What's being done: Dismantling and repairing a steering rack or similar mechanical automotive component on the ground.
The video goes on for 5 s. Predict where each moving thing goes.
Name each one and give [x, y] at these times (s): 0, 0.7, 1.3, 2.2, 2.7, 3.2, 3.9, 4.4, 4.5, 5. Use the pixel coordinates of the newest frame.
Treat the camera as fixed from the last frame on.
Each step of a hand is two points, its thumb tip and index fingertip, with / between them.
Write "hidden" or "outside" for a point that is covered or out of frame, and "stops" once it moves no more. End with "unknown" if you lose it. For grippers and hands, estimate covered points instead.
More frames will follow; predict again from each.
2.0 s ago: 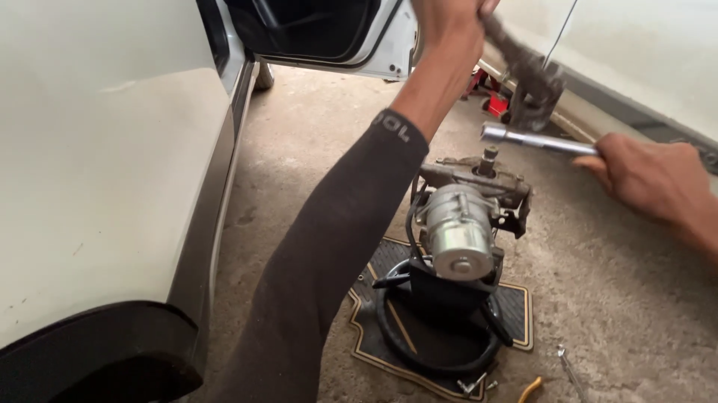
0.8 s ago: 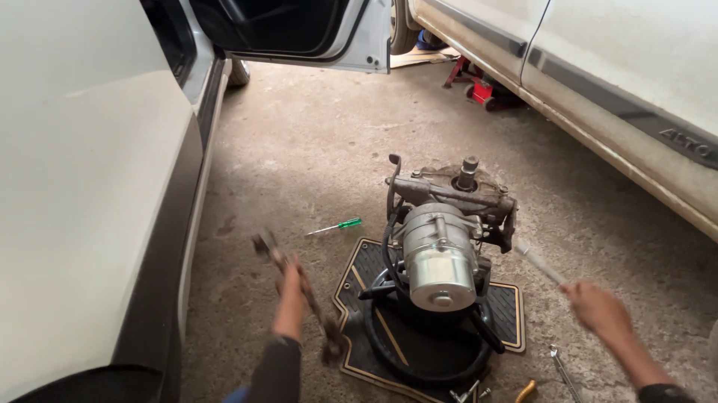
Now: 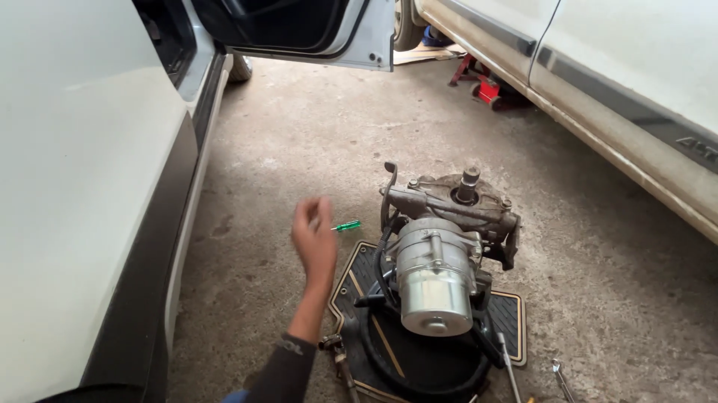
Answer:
double-ended ring spanner: [567, 387] [577, 319] [540, 261] [447, 254] [438, 244] [346, 230] [341, 255] [342, 262] [342, 260] [325, 262]
ratchet wrench with dark handle: outside outside outside outside [442, 402] [470, 401] [544, 288] [529, 280] [533, 281] [535, 291]
left hand: [327, 205]/[327, 207] [448, 196]/[438, 188] [468, 250]/[458, 242] [470, 203]/[470, 220] [462, 202]/[464, 216] [373, 178]/[385, 178] [359, 231]/[356, 198] [360, 233]/[356, 192] [360, 231]/[357, 192] [351, 219]/[356, 219]
right hand: [555, 377]/[564, 370] [567, 345]/[568, 347] [528, 274]/[516, 250] [506, 356]/[501, 364] outside/[443, 398] [463, 394]/[463, 380] [550, 241]/[528, 249] [544, 232]/[514, 241] [545, 234]/[515, 231] [546, 234]/[527, 237]

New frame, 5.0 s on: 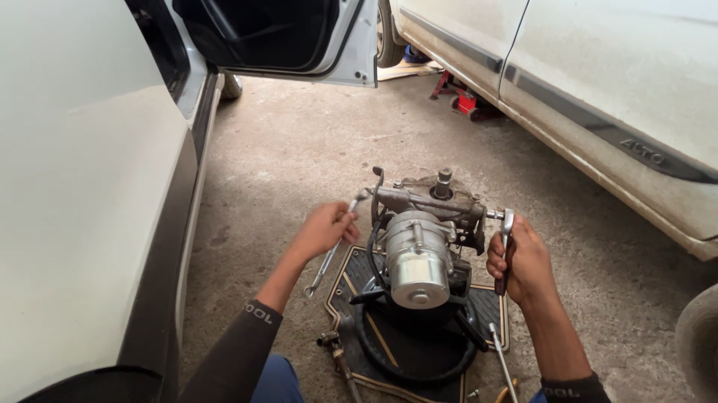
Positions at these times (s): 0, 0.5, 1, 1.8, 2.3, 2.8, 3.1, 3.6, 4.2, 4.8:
double-ended ring spanner: [334, 244] [309, 195] [313, 207] [350, 237] [347, 246] [350, 237] [351, 240] stops
left hand: [353, 212]/[358, 213] [325, 184]/[338, 185] [329, 215]/[298, 182] [362, 219]/[366, 188] [367, 203]/[372, 184] [389, 202]/[368, 185] [386, 202]/[369, 193] stops
right hand: [520, 218]/[505, 221] [519, 215]/[503, 219] [523, 217]/[499, 209] [519, 227]/[503, 207] [518, 222]/[496, 210] [519, 225]/[500, 206] [504, 219]/[498, 223] [497, 212]/[501, 218] [496, 214]/[500, 227] [500, 218]/[501, 230]

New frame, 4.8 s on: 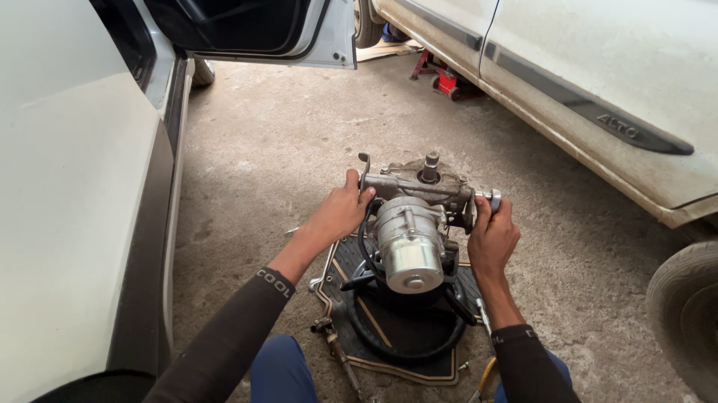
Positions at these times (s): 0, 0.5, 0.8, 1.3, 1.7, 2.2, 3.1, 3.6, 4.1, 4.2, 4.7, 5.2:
left hand: [371, 191]/[355, 186] [371, 191]/[355, 186] [372, 192]/[354, 187] [373, 191]/[356, 185] [373, 191]/[356, 183] [374, 183]/[356, 181] [370, 175]/[359, 181] stops
right hand: [483, 199]/[484, 211] [483, 200]/[485, 212] [483, 198]/[485, 206] [486, 191]/[488, 221] [487, 195]/[495, 204] [481, 206]/[491, 205] [484, 208]/[488, 216] [478, 203]/[486, 209] [491, 206]/[495, 223] [492, 203]/[497, 221] [478, 198]/[490, 191] [478, 204]/[480, 196]

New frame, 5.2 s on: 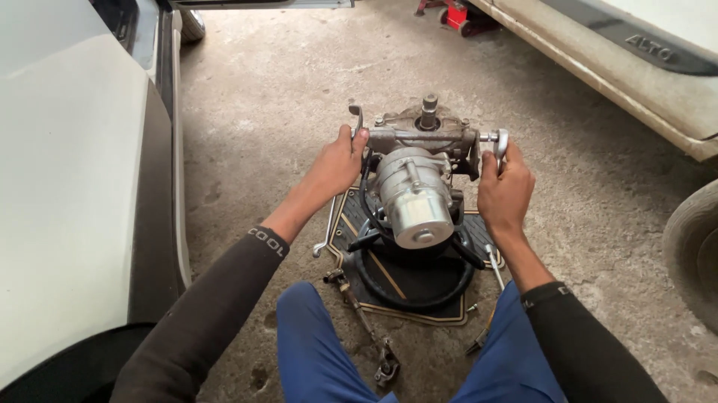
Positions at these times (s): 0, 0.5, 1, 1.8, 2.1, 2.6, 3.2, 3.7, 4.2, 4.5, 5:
double-ended ring spanner: [335, 198] [336, 200] [329, 203] [336, 196] [335, 195] [336, 197] [337, 197] [333, 203] [323, 186] [341, 185] [345, 180]
ratchet wrench with dark handle: [500, 166] [502, 167] [496, 167] [503, 164] [504, 163] [502, 161] [505, 161] [500, 165] [510, 162] [505, 163] [508, 152]
left hand: [364, 133]/[351, 142] [365, 133]/[352, 142] [362, 135]/[349, 142] [366, 129]/[353, 138] [366, 131]/[353, 140] [367, 132]/[353, 141] [367, 133]/[353, 139] [365, 136]/[351, 142] [339, 146]/[341, 133] [352, 144]/[357, 122] [353, 149]/[351, 111]
right hand: [488, 154]/[490, 145] [490, 151]/[506, 129] [489, 152]/[508, 131] [490, 153]/[508, 133] [491, 156]/[510, 126] [491, 153]/[509, 119] [497, 152]/[519, 127] [494, 152]/[514, 134] [499, 141]/[508, 136] [496, 142]/[506, 135] [500, 132]/[512, 123]

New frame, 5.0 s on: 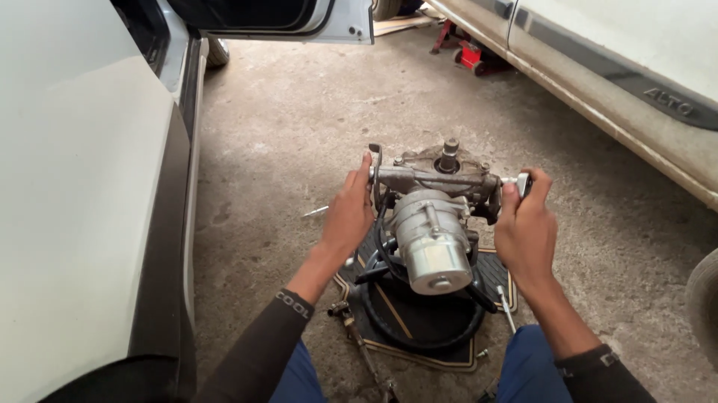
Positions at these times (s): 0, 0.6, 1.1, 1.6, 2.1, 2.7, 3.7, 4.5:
ratchet wrench with dark handle: [521, 203] [517, 201] [512, 199] [503, 201] [517, 198] [518, 195] [521, 197] [515, 197]
steering column assembly with motor and wheel: [433, 245] [432, 244] [433, 244] [435, 246] [445, 240] [445, 243] [448, 243] [441, 248]
left hand: [365, 188]/[365, 151] [363, 193]/[362, 147] [359, 192]/[366, 191] [360, 220]/[362, 244] [364, 217]/[358, 258] [364, 227]/[371, 255] [370, 218]/[374, 217] [362, 216]/[369, 239]
right hand: [514, 183]/[525, 174] [509, 181]/[516, 167] [482, 186]/[509, 173] [490, 181]/[500, 180] [501, 177]/[508, 178] [504, 174]/[510, 173] [503, 174]/[509, 172] [492, 171]/[501, 177]

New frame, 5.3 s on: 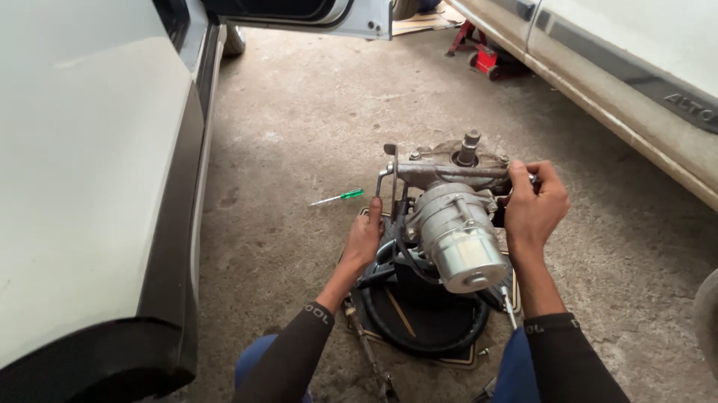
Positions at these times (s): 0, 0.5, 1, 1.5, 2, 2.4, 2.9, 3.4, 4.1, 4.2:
double-ended ring spanner: [374, 215] [376, 199] [372, 195] [370, 196] [371, 197] [370, 201] [370, 203] [364, 206] [354, 202] [351, 198]
steering column assembly with motor and wheel: [460, 241] [448, 233] [438, 231] [437, 232] [439, 236] [441, 237] [443, 239] [443, 236] [451, 235] [450, 237]
left hand: [375, 200]/[370, 238] [377, 186]/[375, 223] [374, 185]/[374, 223] [373, 186]/[372, 223] [375, 185]/[372, 223] [373, 186]/[371, 225] [372, 191]/[371, 227] [370, 184]/[376, 201] [371, 185]/[372, 174] [367, 181]/[365, 179]
right hand: [520, 161]/[515, 175] [519, 168]/[521, 180] [505, 169]/[514, 178] [506, 165]/[513, 173] [508, 163]/[513, 172] [507, 159]/[510, 169] [508, 156]/[512, 165] [497, 172]/[512, 176] [506, 174]/[521, 178] [505, 173]/[521, 178]

